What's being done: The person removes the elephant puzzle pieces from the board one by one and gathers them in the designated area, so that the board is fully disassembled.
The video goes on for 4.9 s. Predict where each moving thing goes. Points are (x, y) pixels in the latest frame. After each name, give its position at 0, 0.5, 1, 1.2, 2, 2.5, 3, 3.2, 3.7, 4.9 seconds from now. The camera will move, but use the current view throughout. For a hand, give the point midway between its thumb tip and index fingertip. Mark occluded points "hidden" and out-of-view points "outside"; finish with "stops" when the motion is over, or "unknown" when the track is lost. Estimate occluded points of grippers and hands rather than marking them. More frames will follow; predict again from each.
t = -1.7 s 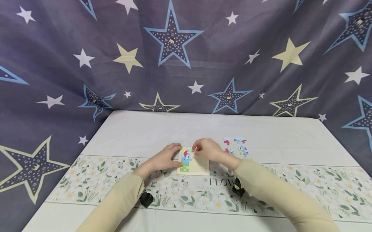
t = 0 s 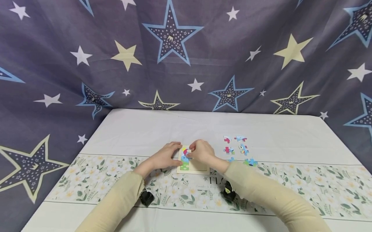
yellow and pink puzzle piece: (185, 151) (185, 150) (185, 151) (186, 151) (185, 151) (185, 150) (186, 149) (186, 150) (186, 148) (215, 142)
right hand: (185, 152) (184, 151) (183, 151) (183, 152) (183, 151) (183, 151) (183, 150) (183, 149) (185, 146) (212, 139)

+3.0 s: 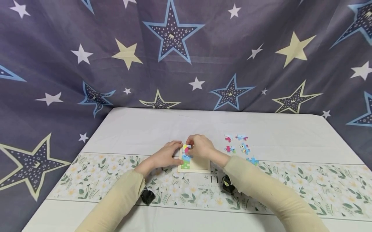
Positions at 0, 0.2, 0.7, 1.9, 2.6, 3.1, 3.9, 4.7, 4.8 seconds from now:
yellow and pink puzzle piece: (187, 148) (187, 149) (187, 147) (216, 141) (232, 138) (245, 136) (253, 136) stops
right hand: (183, 149) (184, 148) (186, 145) (213, 138) (230, 134) (242, 132) (251, 133) stops

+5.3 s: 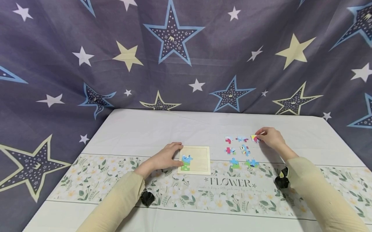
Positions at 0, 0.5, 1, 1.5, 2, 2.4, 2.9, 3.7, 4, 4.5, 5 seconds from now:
right hand: (252, 135) (252, 135) (253, 135) (243, 136) (220, 141) (203, 147) (189, 154) (185, 159) stops

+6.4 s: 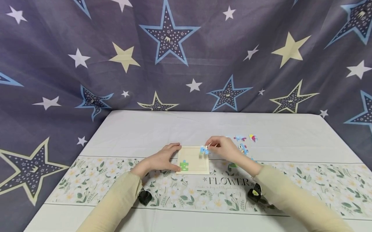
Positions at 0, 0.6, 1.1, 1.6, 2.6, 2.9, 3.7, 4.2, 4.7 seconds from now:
light blue puzzle piece: (205, 150) (220, 146) (232, 145) (243, 144) (256, 147) stops
right hand: (203, 147) (218, 143) (231, 141) (241, 140) (255, 143) (254, 144) (254, 144) (241, 143) (216, 147)

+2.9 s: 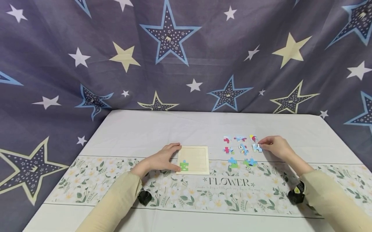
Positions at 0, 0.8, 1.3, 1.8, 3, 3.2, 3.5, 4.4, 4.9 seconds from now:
right hand: (255, 144) (254, 144) (241, 144) (217, 148) (181, 164) (180, 164) (181, 164) (182, 163) (183, 161)

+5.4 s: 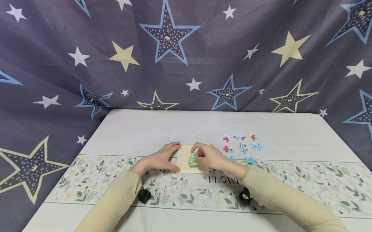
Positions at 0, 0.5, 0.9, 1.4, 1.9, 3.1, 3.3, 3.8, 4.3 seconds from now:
green corner puzzle piece: (193, 160) (208, 157) (221, 154) (233, 152) (244, 152) (261, 158) (261, 158) (261, 159) hidden
right hand: (189, 156) (204, 152) (216, 149) (228, 147) (240, 147) (257, 153) stops

